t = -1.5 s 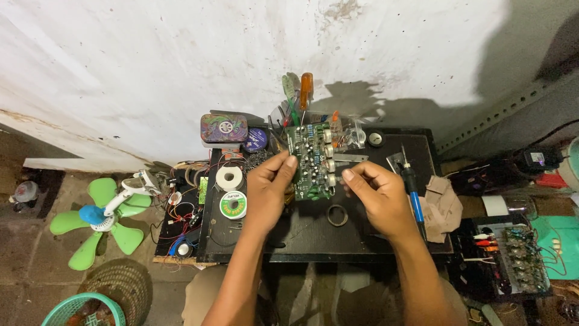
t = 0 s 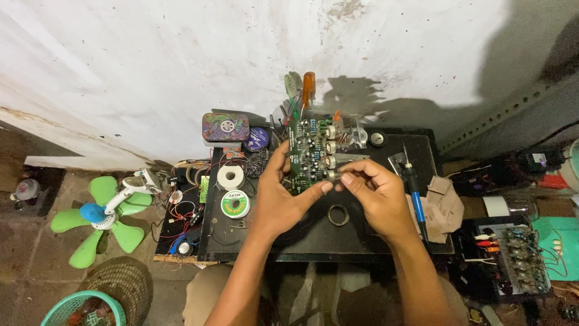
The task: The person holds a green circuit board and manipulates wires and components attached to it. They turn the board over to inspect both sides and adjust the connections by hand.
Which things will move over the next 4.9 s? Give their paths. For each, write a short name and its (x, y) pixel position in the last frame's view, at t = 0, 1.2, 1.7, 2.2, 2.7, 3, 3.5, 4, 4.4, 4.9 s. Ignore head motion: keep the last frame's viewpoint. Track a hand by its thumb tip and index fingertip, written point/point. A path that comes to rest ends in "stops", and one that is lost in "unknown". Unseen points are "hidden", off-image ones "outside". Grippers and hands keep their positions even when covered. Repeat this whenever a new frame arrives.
left hand: (325, 186)/(294, 141) (334, 195)/(302, 137) (331, 197)/(302, 140) (331, 197)/(302, 140) (333, 196)/(300, 144) (318, 181)/(298, 146) (296, 167)/(291, 146) stops
right hand: (343, 174)/(338, 170) (347, 168)/(346, 166) (345, 169)/(345, 168) (344, 168)/(343, 167) (343, 170)/(342, 169) (350, 169)/(347, 165) (343, 177)/(342, 174) (349, 171)/(344, 177) (349, 169)/(343, 179) (346, 172)/(343, 185)

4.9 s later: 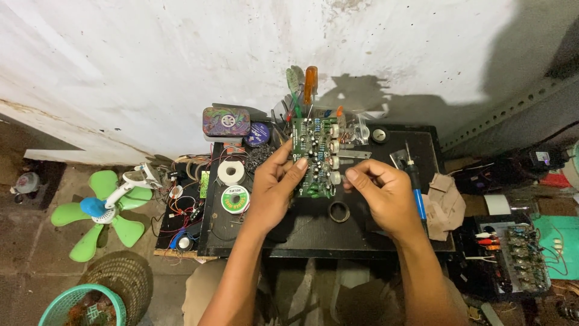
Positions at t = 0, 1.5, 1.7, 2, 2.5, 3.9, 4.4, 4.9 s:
green circuit board with potentiometers and wires: (315, 157) (319, 156) (317, 156) (317, 157) (321, 155) (329, 160) stops
left hand: (301, 165)/(295, 142) (309, 183)/(296, 140) (304, 184)/(292, 142) (304, 183)/(291, 139) (309, 183)/(296, 141) (319, 186)/(310, 141) (325, 188)/(314, 142) (315, 188)/(304, 142)
right hand: (347, 168)/(344, 181) (350, 180)/(351, 174) (349, 182)/(350, 177) (350, 183)/(352, 178) (354, 176)/(354, 169) (362, 170)/(358, 166) (364, 176)/(361, 167) (374, 172)/(363, 169)

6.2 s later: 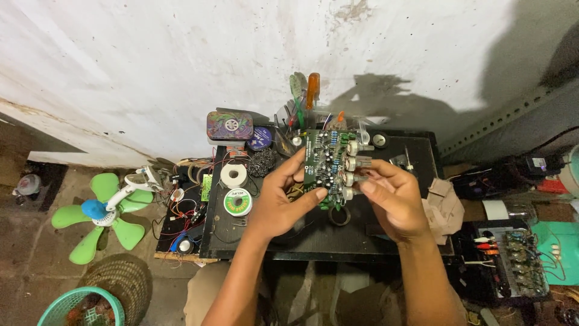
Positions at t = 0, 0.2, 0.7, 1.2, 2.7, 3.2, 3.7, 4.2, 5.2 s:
green circuit board with potentiometers and wires: (328, 167) (332, 165) (342, 170) (340, 181) (341, 171) (363, 163) (357, 153) (365, 158) (351, 153)
left hand: (317, 193)/(309, 147) (324, 192)/(317, 148) (314, 174)/(327, 146) (307, 171)/(337, 170) (316, 172)/(323, 158) (336, 171)/(333, 141) (338, 172)/(332, 149) (344, 174)/(341, 145) (322, 164)/(322, 148)
right hand: (363, 185)/(356, 164) (351, 183)/(352, 165) (345, 179)/(356, 163) (353, 188)/(361, 175) (350, 188)/(375, 160) (367, 173)/(375, 158) (364, 173)/(370, 162) (366, 176)/(374, 155) (352, 188)/(368, 161)

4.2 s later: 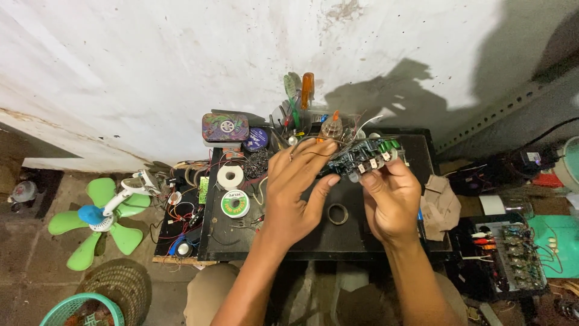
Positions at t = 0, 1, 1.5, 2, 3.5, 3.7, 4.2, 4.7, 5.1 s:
green circuit board with potentiometers and wires: (360, 157) (347, 152) (347, 155) (341, 154) (307, 166) (310, 165) (322, 159) (334, 156) (342, 156)
left hand: (339, 173)/(335, 145) (318, 164)/(317, 148) (316, 168)/(312, 151) (310, 165)/(306, 151) (306, 176)/(315, 165) (305, 169)/(311, 160) (303, 166)/(302, 156) (307, 166)/(305, 159) (316, 168)/(310, 159)
right hand: (363, 175)/(370, 154) (348, 188)/(364, 160) (349, 188)/(362, 162) (351, 192)/(361, 163) (315, 236)/(316, 197) (320, 231)/(323, 201) (344, 214)/(353, 198) (352, 203)/(369, 190) (358, 192)/(379, 194)

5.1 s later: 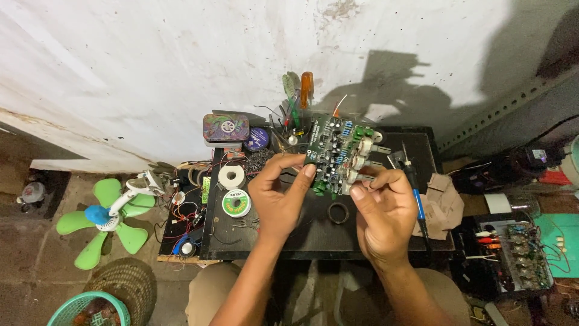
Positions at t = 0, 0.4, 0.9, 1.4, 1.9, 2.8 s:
green circuit board with potentiometers and wires: (339, 155) (343, 155) (345, 153) (346, 151) (348, 150) (354, 158)
left hand: (314, 166)/(307, 158) (317, 167)/(310, 158) (318, 166)/(312, 158) (323, 170)/(318, 159) (328, 171)/(323, 161) (331, 176)/(327, 166)
right hand: (356, 190)/(377, 192) (359, 185)/(380, 187) (360, 181)/(379, 180) (367, 174)/(384, 170) (372, 167)/(387, 150) (380, 163)/(370, 160)

